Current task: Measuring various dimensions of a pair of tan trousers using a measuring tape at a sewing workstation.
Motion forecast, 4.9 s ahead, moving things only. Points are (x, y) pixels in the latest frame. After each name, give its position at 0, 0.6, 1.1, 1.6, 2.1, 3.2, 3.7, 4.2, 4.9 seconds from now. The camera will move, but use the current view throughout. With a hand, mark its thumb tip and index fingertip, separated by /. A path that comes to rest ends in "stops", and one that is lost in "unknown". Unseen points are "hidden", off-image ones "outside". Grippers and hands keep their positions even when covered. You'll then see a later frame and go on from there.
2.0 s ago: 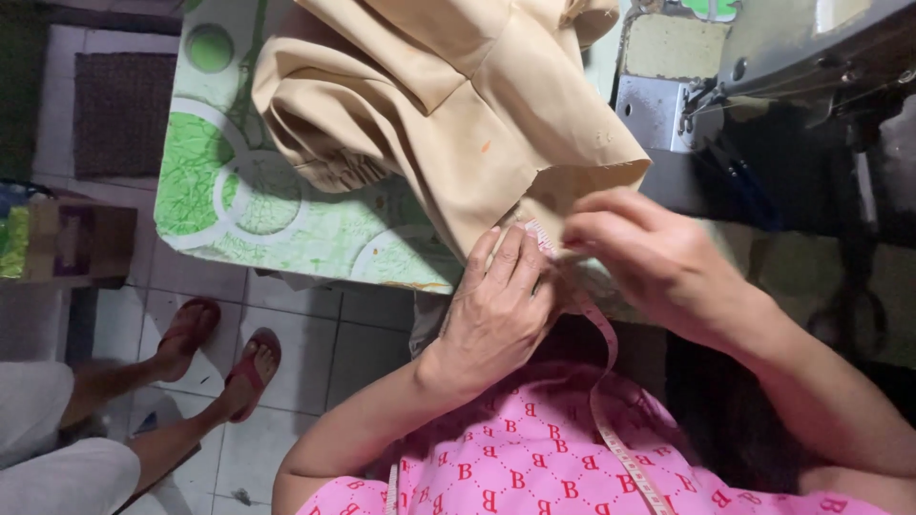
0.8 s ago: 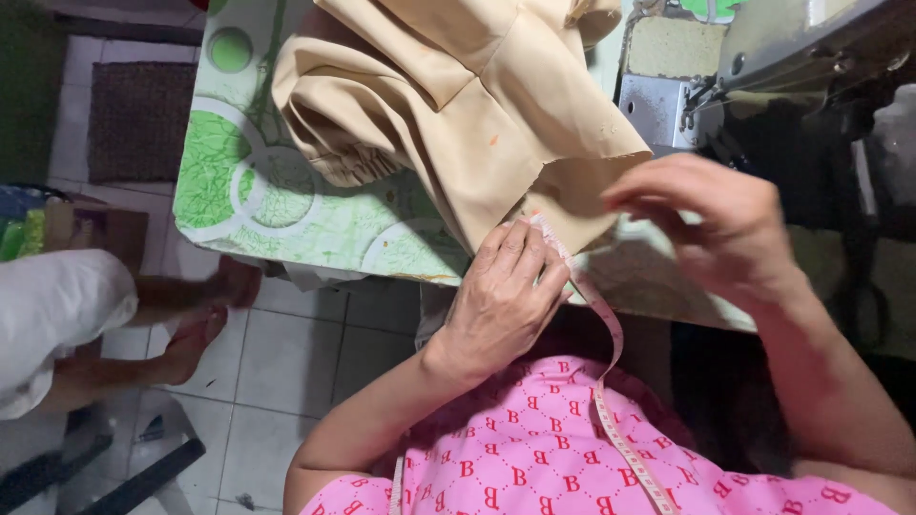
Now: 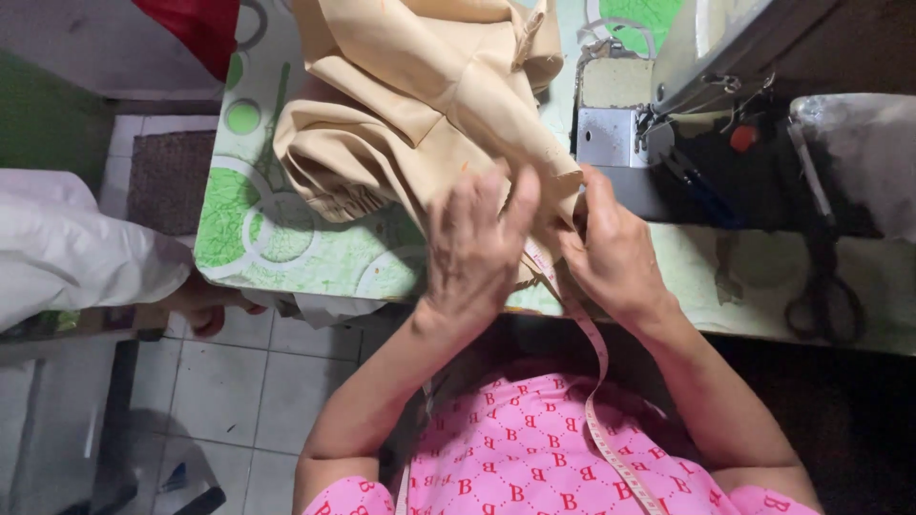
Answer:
tan trousers: (437, 122) (443, 115) (424, 109) (277, 147) (438, 115) (426, 139) (420, 142) (413, 146) (415, 149)
pink measuring tape: (601, 355) (601, 355) (601, 355) (601, 355) (613, 356) (599, 373) (618, 385) (594, 380) (620, 390)
left hand: (520, 194)/(529, 167) (420, 143)/(453, 118) (342, 83)/(359, 74) unknown
right hand: (559, 225)/(576, 164) (586, 176)/(546, 129) (516, 156)/(489, 123) (406, 247)/(400, 222) (581, 279)/(574, 260) (581, 302)/(594, 279) (551, 253)/(545, 248) (544, 250)/(543, 238) (563, 295)/(551, 279)

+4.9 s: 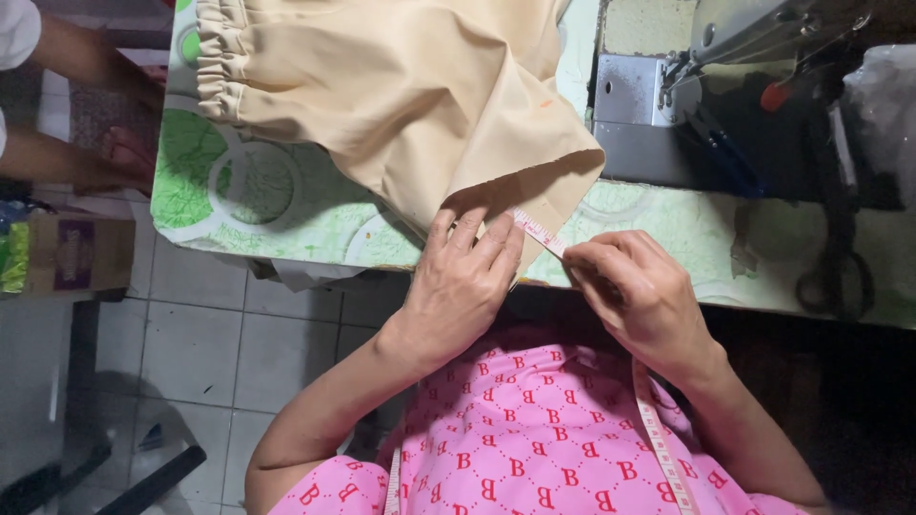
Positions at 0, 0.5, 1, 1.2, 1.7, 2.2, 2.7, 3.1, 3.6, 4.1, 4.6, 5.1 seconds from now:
tan trousers: (415, 97) (420, 88) (417, 84) (411, 79) (411, 73) (404, 78) (410, 80) (415, 77) (429, 83) (434, 83) (443, 109) (434, 133)
pink measuring tape: (640, 375) (634, 346) (644, 327) (641, 320) (635, 320) (634, 314) (633, 313) (639, 316) (640, 343) stops
left hand: (516, 259)/(520, 232) (517, 258)/(524, 231) (530, 273)/(510, 242) (527, 280)/(515, 235) (520, 289)/(506, 249) (518, 290)/(506, 254) (514, 284)/(504, 252) (535, 282)/(520, 227) (510, 215)/(503, 187) (436, 179)/(483, 130) (416, 270)/(464, 201) (427, 275)/(452, 245)
right hand: (575, 269)/(564, 252) (617, 239)/(615, 219) (776, 106)/(780, 83) (759, 137)/(771, 126) (524, 187)/(521, 186) (507, 191)/(516, 201) (516, 192)/(517, 200) (647, 160)/(627, 153) (603, 185)/(575, 172) (609, 139)/(591, 125) (621, 181)/(579, 150) (575, 238)/(558, 174)

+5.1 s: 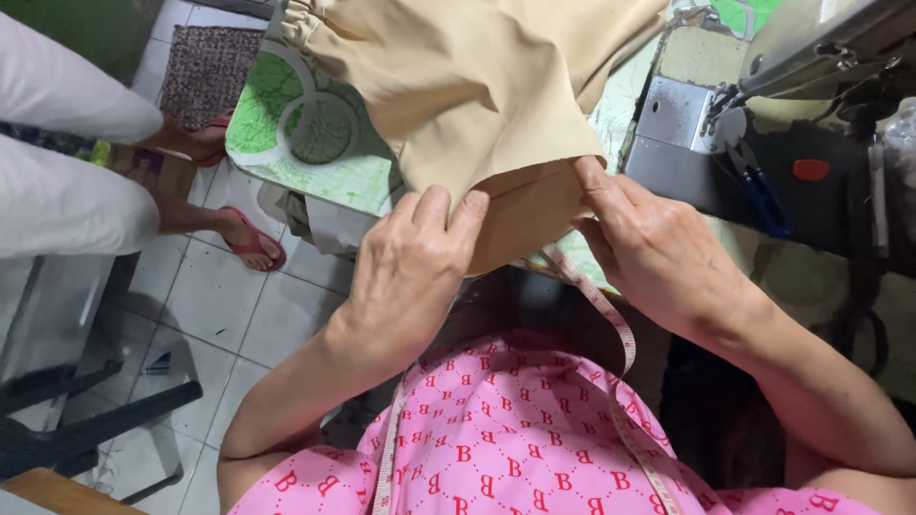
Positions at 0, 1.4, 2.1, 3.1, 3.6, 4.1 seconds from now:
tan trousers: (479, 97) (482, 65) (471, 48) (451, 105) (380, 33) outside
left hand: (444, 224)/(472, 200) (541, 140)/(537, 153) (524, 148)/(522, 156) (552, 261)/(492, 254) (341, 113)/(347, 113) unknown
right hand: (586, 223)/(581, 159) (612, 165)/(596, 136) (584, 186)/(558, 145) (460, 105)/(414, 103) (413, 66)/(418, 48) outside

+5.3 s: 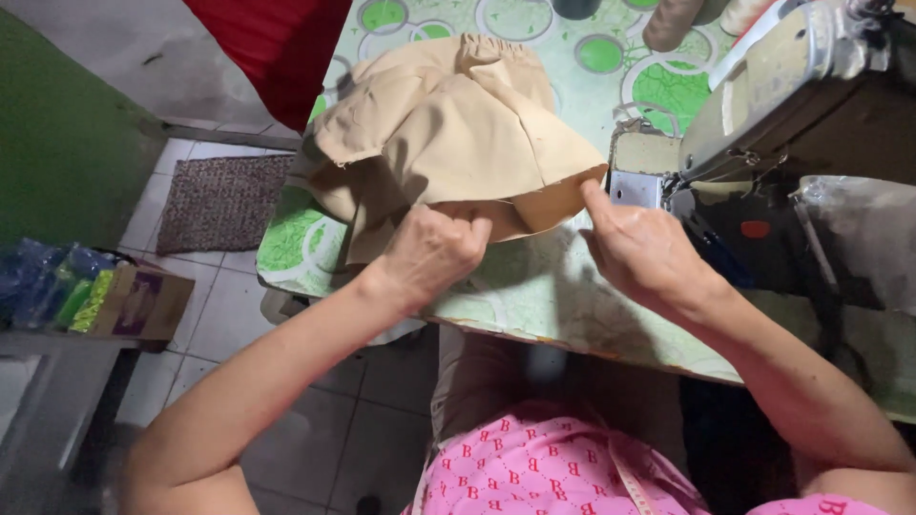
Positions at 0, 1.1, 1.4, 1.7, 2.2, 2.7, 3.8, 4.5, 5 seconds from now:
tan trousers: (451, 143) (441, 141) (446, 139) (455, 138) (460, 160) (521, 256) (529, 268) (527, 288) (520, 284)
left hand: (460, 233)/(473, 224) (513, 217)/(523, 173) (515, 206)/(518, 178) (511, 179)/(501, 194) (511, 138)/(498, 161) (509, 203)/(485, 180) (524, 236)/(501, 232) (550, 280)/(538, 233) (536, 266)/(542, 264)
right hand: (589, 235)/(583, 200) (524, 170)/(521, 184) (522, 168)/(514, 179) (545, 167)/(544, 149) (524, 180)/(535, 187) (586, 178)/(586, 182) (592, 210)/(589, 205) (569, 235)/(558, 234) (574, 222)/(564, 207)

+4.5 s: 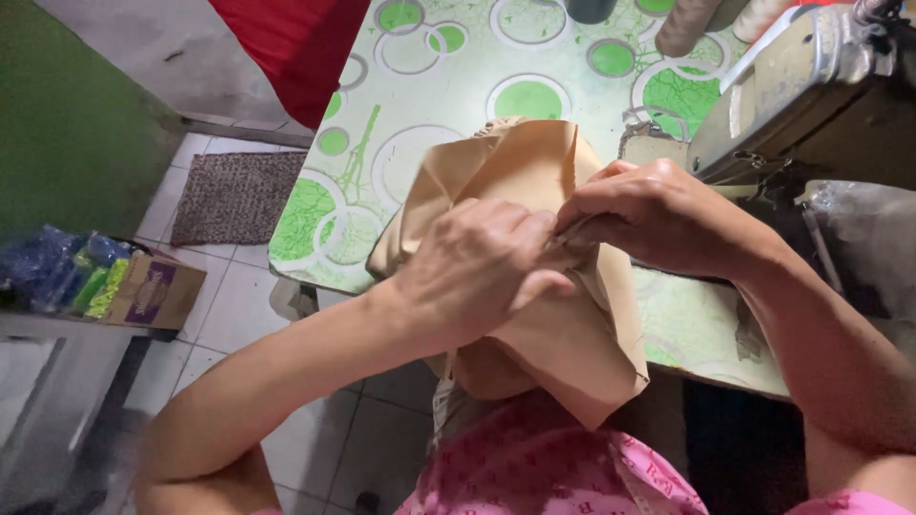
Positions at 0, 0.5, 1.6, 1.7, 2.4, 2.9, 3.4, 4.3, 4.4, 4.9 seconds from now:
tan trousers: (530, 286) (523, 283) (529, 112) (539, 127) (522, 151) (510, 162) (521, 186) (507, 186) stops
left hand: (553, 280)/(542, 232) (540, 266)/(545, 264) (496, 226)/(497, 246) (504, 247)/(507, 260) (528, 267)/(531, 266) (527, 279)/(521, 258) (520, 295)/(515, 307) (537, 286)/(532, 284) (530, 271)/(520, 288) (528, 269)/(531, 261)
right hand: (572, 235)/(562, 235) (578, 222)/(568, 208) (517, 280)/(506, 280) (544, 317)/(525, 312) (553, 258)/(559, 236) (549, 279)/(557, 254) (581, 308)/(585, 304) (565, 295)/(557, 282) (555, 302)/(547, 279) (550, 277)/(555, 271)

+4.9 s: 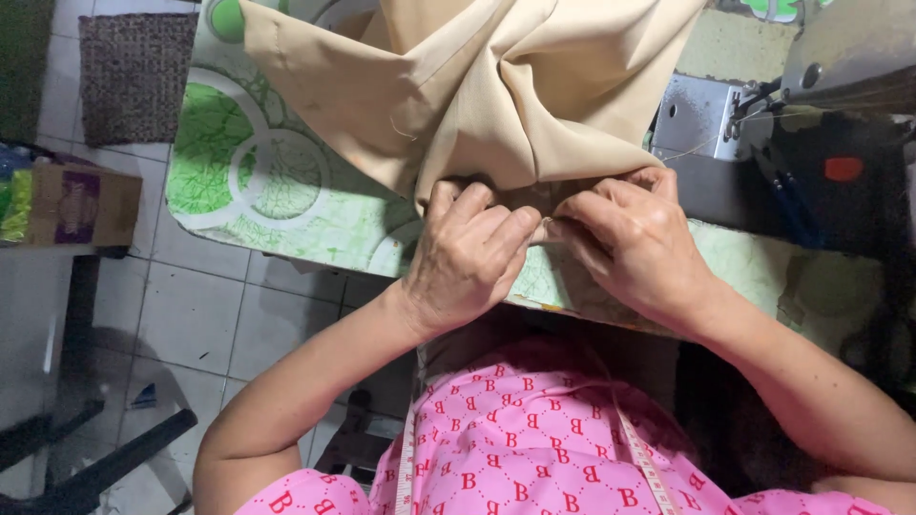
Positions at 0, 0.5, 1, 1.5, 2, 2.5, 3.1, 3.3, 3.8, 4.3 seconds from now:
tan trousers: (494, 93) (493, 92) (493, 91) (497, 88) (492, 77) (499, 63) (504, 59) (501, 57) (495, 62) (505, 39)
left hand: (526, 227)/(531, 217) (532, 221)/(541, 214) (522, 226)/(536, 223) (507, 227)/(510, 232) (513, 214)/(517, 211) (497, 196)/(509, 183) (501, 199)/(500, 194) (505, 202)/(523, 181) (515, 197)/(541, 182) (518, 203)/(533, 194)
right hand: (553, 228)/(561, 221) (563, 219)/(568, 221) (578, 264)/(560, 230) (554, 235)/(555, 221) (550, 222)/(551, 209) (548, 205)/(555, 196) (543, 196)/(557, 192) (537, 196)/(556, 191) (543, 199)/(556, 189) (552, 192)/(556, 182)

